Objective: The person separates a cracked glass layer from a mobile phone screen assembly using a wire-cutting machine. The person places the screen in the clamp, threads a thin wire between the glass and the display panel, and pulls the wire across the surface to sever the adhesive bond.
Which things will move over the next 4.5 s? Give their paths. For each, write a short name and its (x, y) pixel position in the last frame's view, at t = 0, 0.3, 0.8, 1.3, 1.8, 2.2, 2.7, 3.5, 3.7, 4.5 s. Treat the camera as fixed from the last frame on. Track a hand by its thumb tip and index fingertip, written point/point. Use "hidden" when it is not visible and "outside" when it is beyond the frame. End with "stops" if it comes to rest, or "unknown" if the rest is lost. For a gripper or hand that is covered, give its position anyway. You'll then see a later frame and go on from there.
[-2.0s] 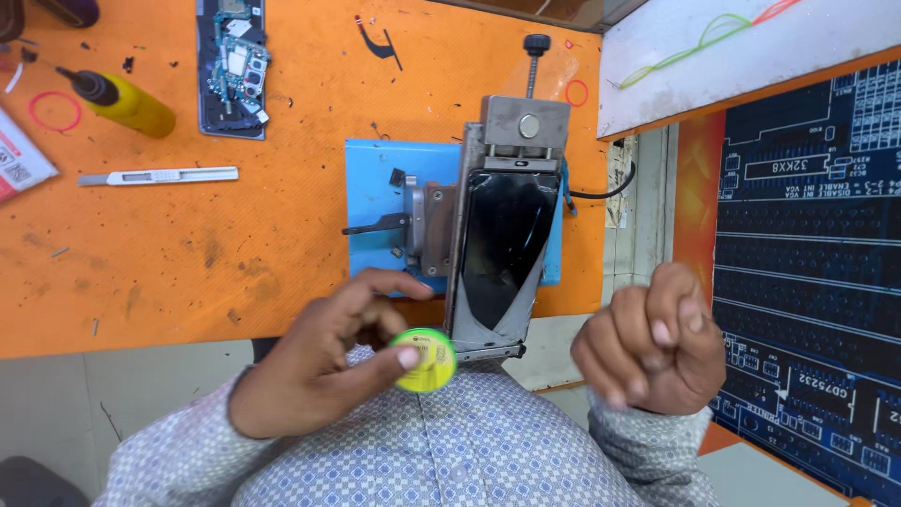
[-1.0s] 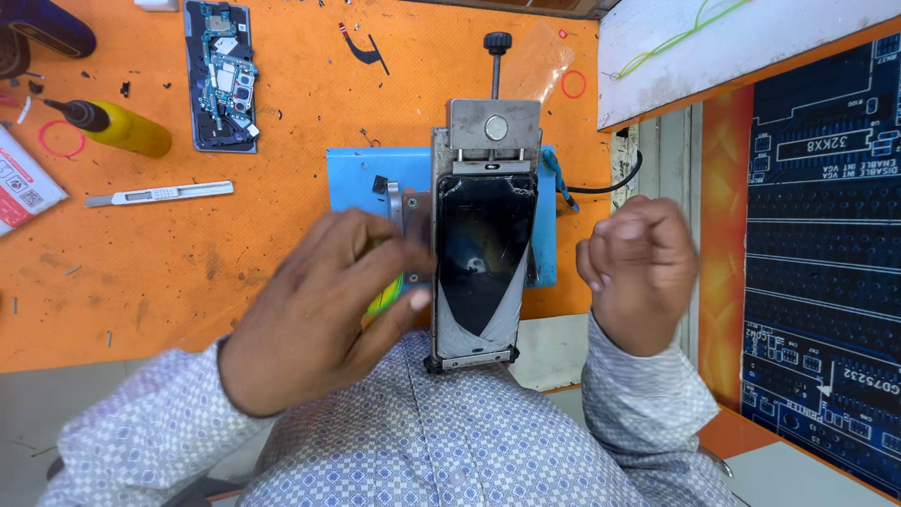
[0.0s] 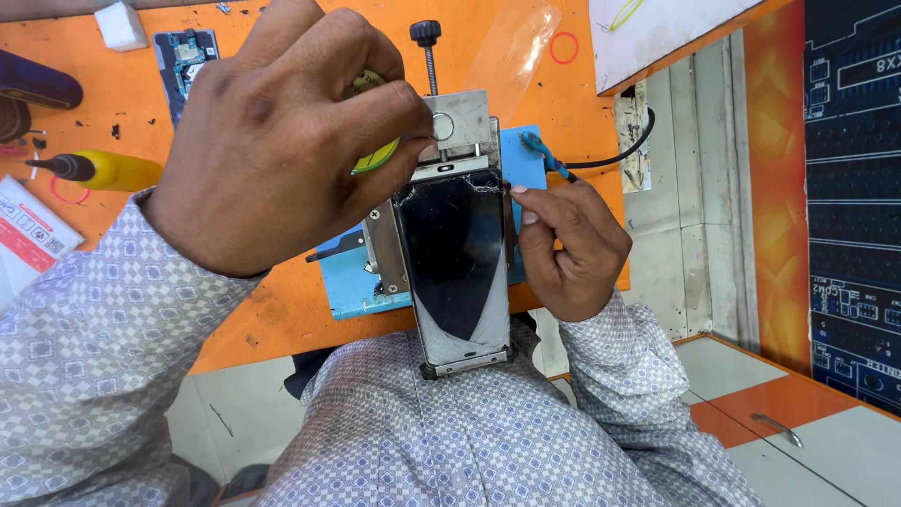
yellow-green spool of cutting wire: (360, 123) (361, 120) (365, 115) (369, 119) (367, 120) (367, 123) (365, 123) (371, 115) (363, 111) (382, 130)
left hand: (416, 144)/(396, 131) (417, 144)/(395, 131) (418, 142)/(405, 124) (414, 149)/(402, 131) (407, 147)/(399, 130) (407, 147)/(403, 128) (403, 149)/(396, 132) (386, 151)/(401, 134) (381, 138)/(404, 125) (393, 170)/(410, 145)
right hand: (536, 205)/(524, 188) (540, 208)/(528, 188) (537, 224)/(524, 196) (530, 240)/(517, 210) (528, 238)/(515, 209) (529, 241)/(516, 212) (530, 243)/(515, 214) (533, 249)/(518, 221) (532, 247)/(520, 217) (530, 268)/(518, 240)

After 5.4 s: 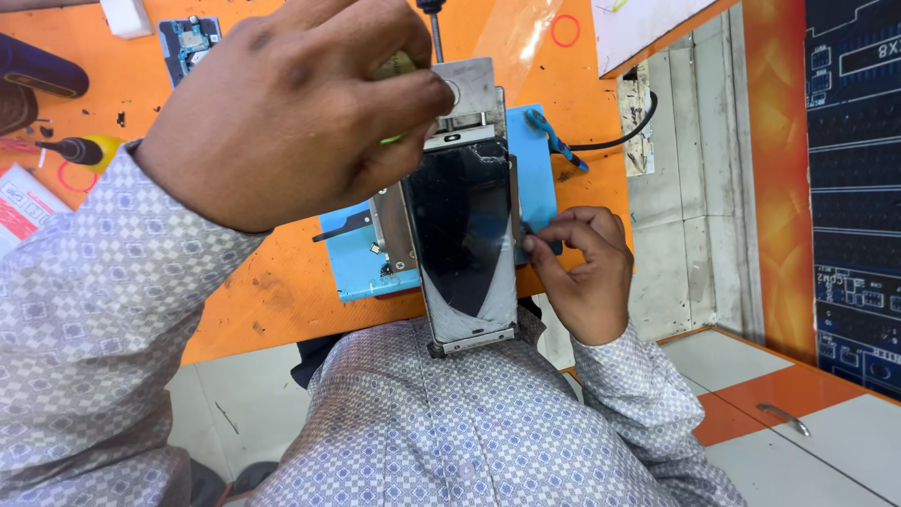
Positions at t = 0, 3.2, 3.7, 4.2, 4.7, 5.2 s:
left hand: (416, 128)/(417, 109) (395, 97)/(407, 66) (391, 111)/(400, 82) (398, 86)/(406, 59) (403, 81)/(413, 54) (397, 89)/(414, 54)
right hand: (533, 241)/(544, 235) (519, 160)/(506, 155) (527, 158)/(519, 161) (519, 160)/(510, 160) stops

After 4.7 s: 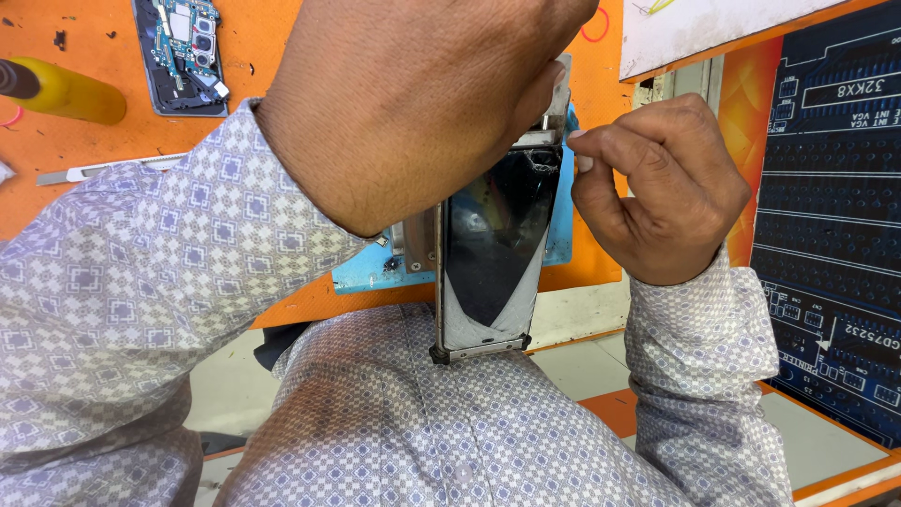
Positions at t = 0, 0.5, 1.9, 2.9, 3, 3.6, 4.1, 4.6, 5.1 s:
yellow-green spool of cutting wire: hidden hidden (423, 114) (381, 130) (379, 131) (374, 134) (373, 133) (368, 135) (363, 141)
left hand: (512, 31)/(540, 1) (501, 39)/(540, 1) (450, 149)/(428, 136) (419, 168)/(415, 133) (418, 169)/(413, 135) (421, 167)/(408, 134) (422, 166)/(408, 134) (415, 170)/(404, 139) (409, 177)/(395, 146)
right hand: (588, 142)/(589, 140) (587, 143)/(586, 138) (591, 144)/(586, 138) (588, 142)/(590, 141) (593, 139)/(596, 138) (585, 143)/(577, 137) (581, 142)/(573, 135) (583, 147)/(570, 135) (583, 141)/(578, 134)

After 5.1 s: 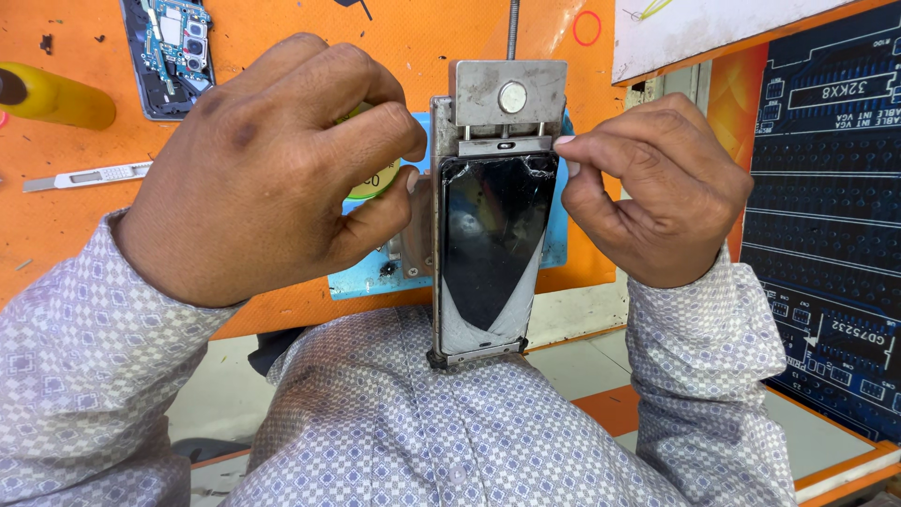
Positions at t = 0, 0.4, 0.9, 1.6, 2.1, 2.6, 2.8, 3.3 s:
yellow-green spool of cutting wire: (358, 151) (356, 147) (356, 147) (352, 149) (340, 154) (326, 158) stops
left hand: (405, 186)/(390, 156) (403, 183)/(392, 151) (400, 182)/(391, 150) (397, 182)/(389, 150) (380, 184)/(375, 153) (366, 189)/(365, 156) (367, 185)/(364, 156) (361, 181)/(362, 156)

